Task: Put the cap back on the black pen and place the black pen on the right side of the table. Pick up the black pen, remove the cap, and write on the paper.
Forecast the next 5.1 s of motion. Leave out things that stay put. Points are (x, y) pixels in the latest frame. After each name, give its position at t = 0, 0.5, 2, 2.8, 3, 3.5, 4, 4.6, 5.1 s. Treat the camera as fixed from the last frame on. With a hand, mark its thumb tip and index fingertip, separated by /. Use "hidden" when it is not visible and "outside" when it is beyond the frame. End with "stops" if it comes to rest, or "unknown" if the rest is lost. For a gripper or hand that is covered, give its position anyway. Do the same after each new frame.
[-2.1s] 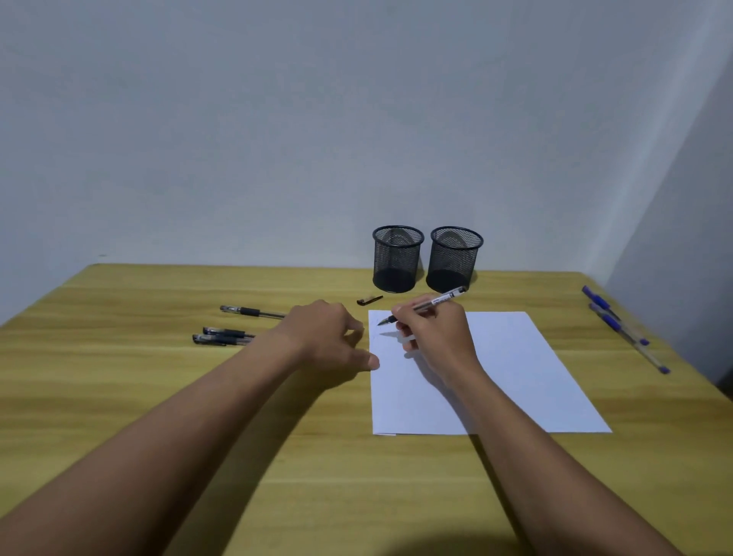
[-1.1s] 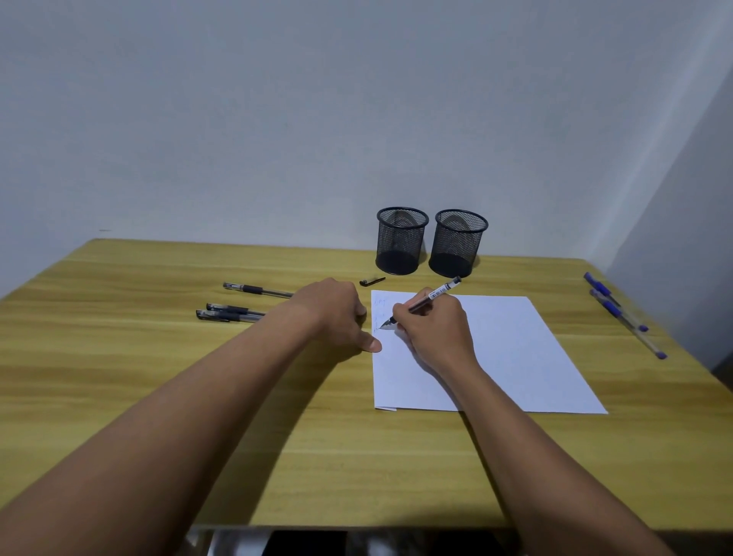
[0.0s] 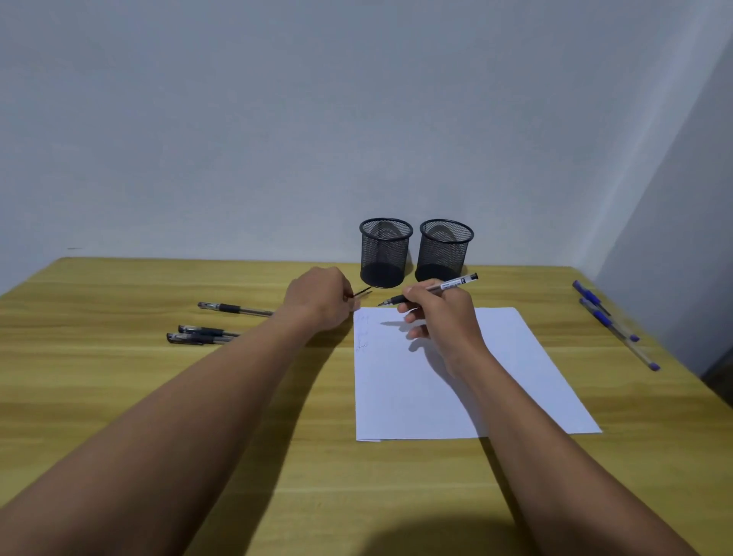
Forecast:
black gel pen with white label: (428, 291) (439, 277) (460, 278) (564, 299) (618, 322) (628, 336) hidden hidden hidden
left hand: (356, 298)/(349, 297) (358, 287)/(357, 289) (394, 281)/(397, 274) (519, 271)/(522, 260) (559, 306)/(542, 282) (581, 335)/(550, 313) (499, 307)/(485, 277) (202, 341)/(210, 330) (175, 338)/(190, 333)
right hand: (407, 288)/(403, 296) (418, 273)/(417, 273) (428, 273)/(427, 274) (587, 315)/(579, 315) (646, 346)/(626, 346) (642, 339)/(636, 340) (548, 301)/(551, 290) (270, 344)/(266, 333) (261, 342)/(260, 343)

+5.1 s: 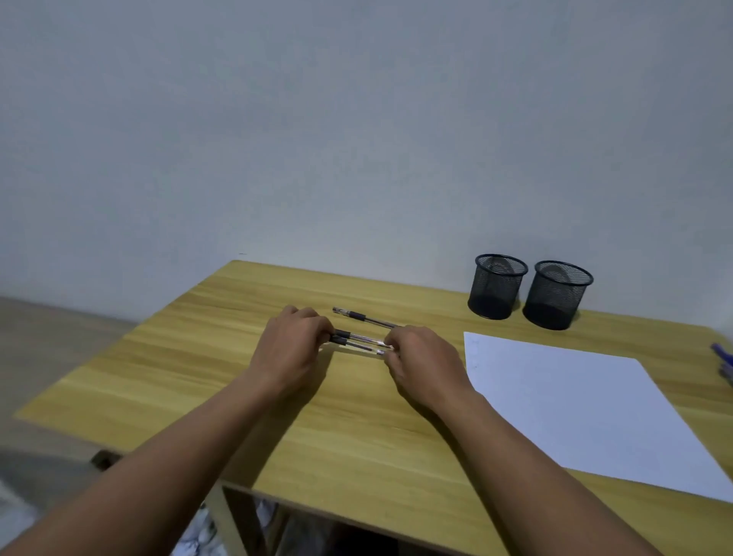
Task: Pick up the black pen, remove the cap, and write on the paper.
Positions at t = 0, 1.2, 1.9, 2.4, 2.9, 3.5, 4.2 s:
black gel pen with clear barrel: (357, 338) (521, 307) (521, 311) (531, 331) (517, 342) (523, 360) (521, 365)
left hand: (327, 332)/(335, 330) (466, 300)/(471, 301) (470, 301)/(473, 301) (445, 311)/(453, 309) (456, 321)/(459, 311) (475, 395)/(451, 380) (476, 394)/(461, 367)
right hand: (390, 347)/(387, 348) (503, 301)/(502, 306) (499, 303)/(496, 305) (504, 327)/(502, 330) (494, 335)/(489, 338) (497, 357)/(504, 370) (493, 363)/(497, 373)

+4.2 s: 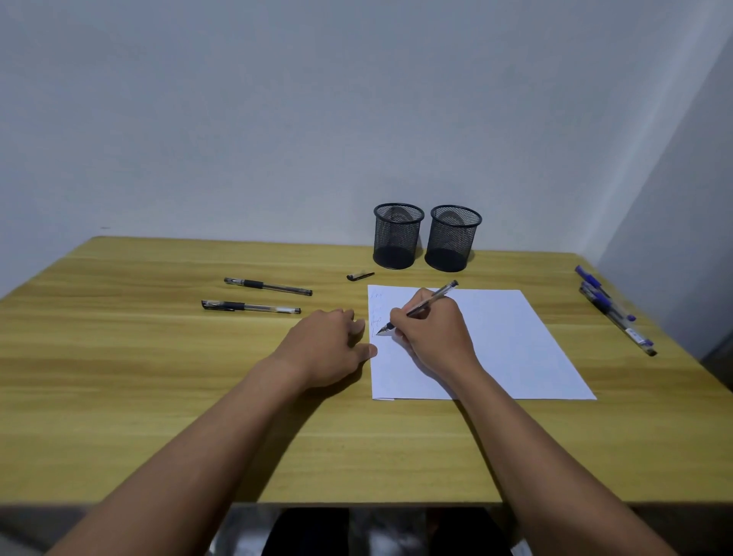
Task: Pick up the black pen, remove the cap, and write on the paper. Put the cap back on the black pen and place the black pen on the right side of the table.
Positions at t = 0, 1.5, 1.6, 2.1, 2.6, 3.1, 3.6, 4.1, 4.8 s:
black gel pen with clear barrel: (418, 308) (442, 266) (445, 261) (471, 248) (508, 243) (508, 243) (570, 271) (617, 317) hidden
pen cap with black clip: (361, 275) (361, 275) (364, 275) (400, 263) hidden hidden hidden hidden hidden
left hand: (376, 344)/(363, 320) (353, 267)/(350, 256) (359, 267)/(354, 258) (387, 263)/(392, 260) (428, 255)/(433, 252) (425, 245)/(435, 242) (510, 247)/(514, 236) (567, 306)/(553, 285) (515, 282)/(510, 259)
right hand: (392, 311)/(397, 320) (414, 264)/(412, 271) (419, 260)/(417, 266) (442, 248)/(443, 250) (464, 243)/(469, 244) (468, 240)/(463, 241) (570, 288)/(566, 287) (629, 325)/(617, 331) (566, 295)/(568, 283)

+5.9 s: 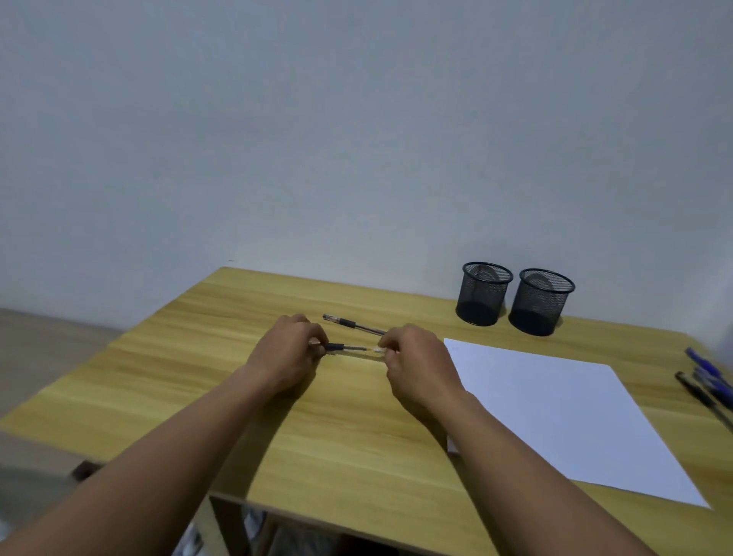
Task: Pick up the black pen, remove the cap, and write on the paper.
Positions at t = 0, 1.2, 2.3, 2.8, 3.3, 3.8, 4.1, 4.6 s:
black gel pen with whitish barrel: (353, 347) (523, 325) (491, 355) (490, 369) (483, 372) (487, 373) (488, 374) (496, 357)
pen cap with black clip: hidden (443, 321) (450, 333) stops
left hand: (322, 343)/(328, 339) (430, 322)/(433, 324) (444, 377)/(434, 361) (440, 401)/(425, 367) (439, 402)/(425, 368) (439, 403)/(425, 367) (439, 404)/(424, 368) (432, 400)/(418, 375)
right hand: (393, 346)/(380, 344) (497, 322)/(498, 326) (471, 351)/(465, 354) (461, 372)/(463, 382) (452, 376)/(457, 387) (458, 379)/(464, 389) (459, 383)/(465, 393) (468, 355)/(469, 366)

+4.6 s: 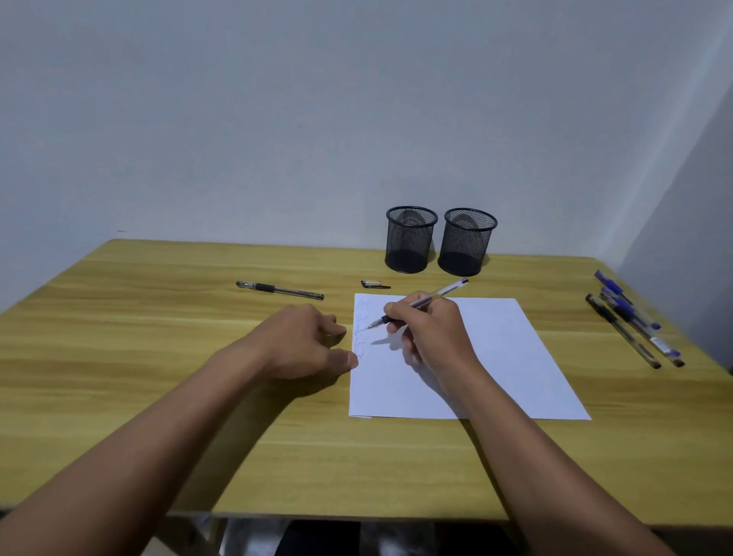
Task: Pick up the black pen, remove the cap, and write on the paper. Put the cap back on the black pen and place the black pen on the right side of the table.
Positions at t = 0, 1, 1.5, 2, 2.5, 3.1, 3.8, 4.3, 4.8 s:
black gel pen with whitish barrel: (418, 304) (467, 270) (497, 263) (542, 284) (617, 331) (615, 338) stops
black gel pen with dark barrel: (279, 290) (279, 290) (279, 290) (279, 290) (279, 290) (279, 290) (279, 290) (285, 285) (383, 266)
pen cap with black clip: (376, 284) (408, 274) hidden hidden hidden hidden hidden hidden hidden
left hand: (354, 358)/(343, 333) (401, 279)/(404, 276) (436, 271)/(442, 264) (505, 260)/(516, 254) (574, 313)/(562, 289) (579, 313)/(560, 282) (295, 282)/(298, 263) (260, 289)/(267, 282) (339, 282)/(336, 268)
right hand: (389, 306)/(391, 317) (442, 268)/(442, 268) (466, 260)/(464, 260) (571, 305)/(575, 303) (654, 349)/(635, 356) (628, 319)/(631, 315) (326, 287)/(334, 270) (318, 285)/(312, 289) (370, 262)/(370, 263)

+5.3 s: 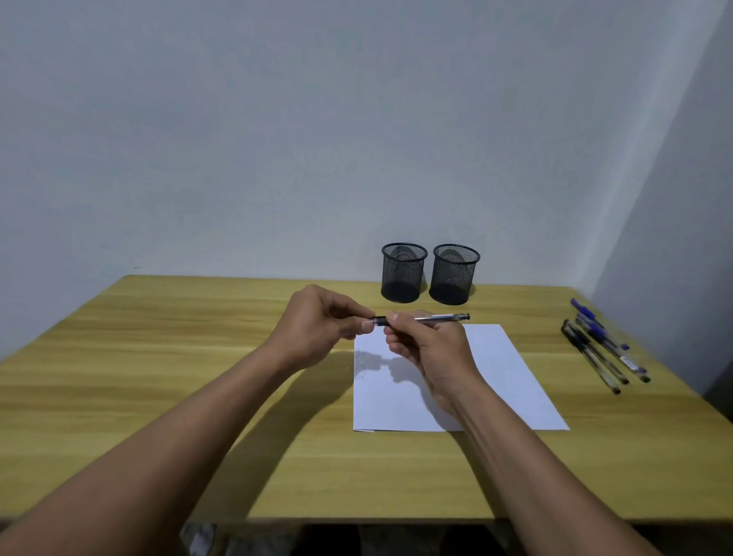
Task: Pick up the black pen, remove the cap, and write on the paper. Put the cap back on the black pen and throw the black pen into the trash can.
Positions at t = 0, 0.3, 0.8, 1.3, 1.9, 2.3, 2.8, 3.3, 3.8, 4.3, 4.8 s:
black gel pen with dark barrel: (419, 319) (431, 334) (406, 350) (399, 364) (406, 362) (410, 357) (427, 330) (448, 306) (466, 300) (455, 303) (564, 322)
pen cap with black clip: hidden (323, 326) (336, 331) (336, 334) (336, 334) (336, 334) (339, 331) (389, 312) hidden hidden hidden
left hand: (369, 326)/(371, 318) (316, 326)/(320, 323) (328, 337)/(330, 314) (355, 404)/(345, 362) (356, 403)/(344, 362) (356, 402)/(345, 362) (337, 330)/(334, 328) (381, 318)/(385, 312) (405, 303)/(410, 296) (404, 300)/(409, 295) (506, 303)/(496, 292)
right hand: (389, 317)/(386, 323) (406, 330)/(404, 338) (381, 357)/(378, 364) (372, 369)/(376, 377) (381, 367)/(386, 378) (386, 366)/(388, 377) (401, 330)/(401, 338) (425, 307)/(423, 307) (436, 298)/(436, 299) (466, 304)/(464, 301) (571, 330)/(563, 328)

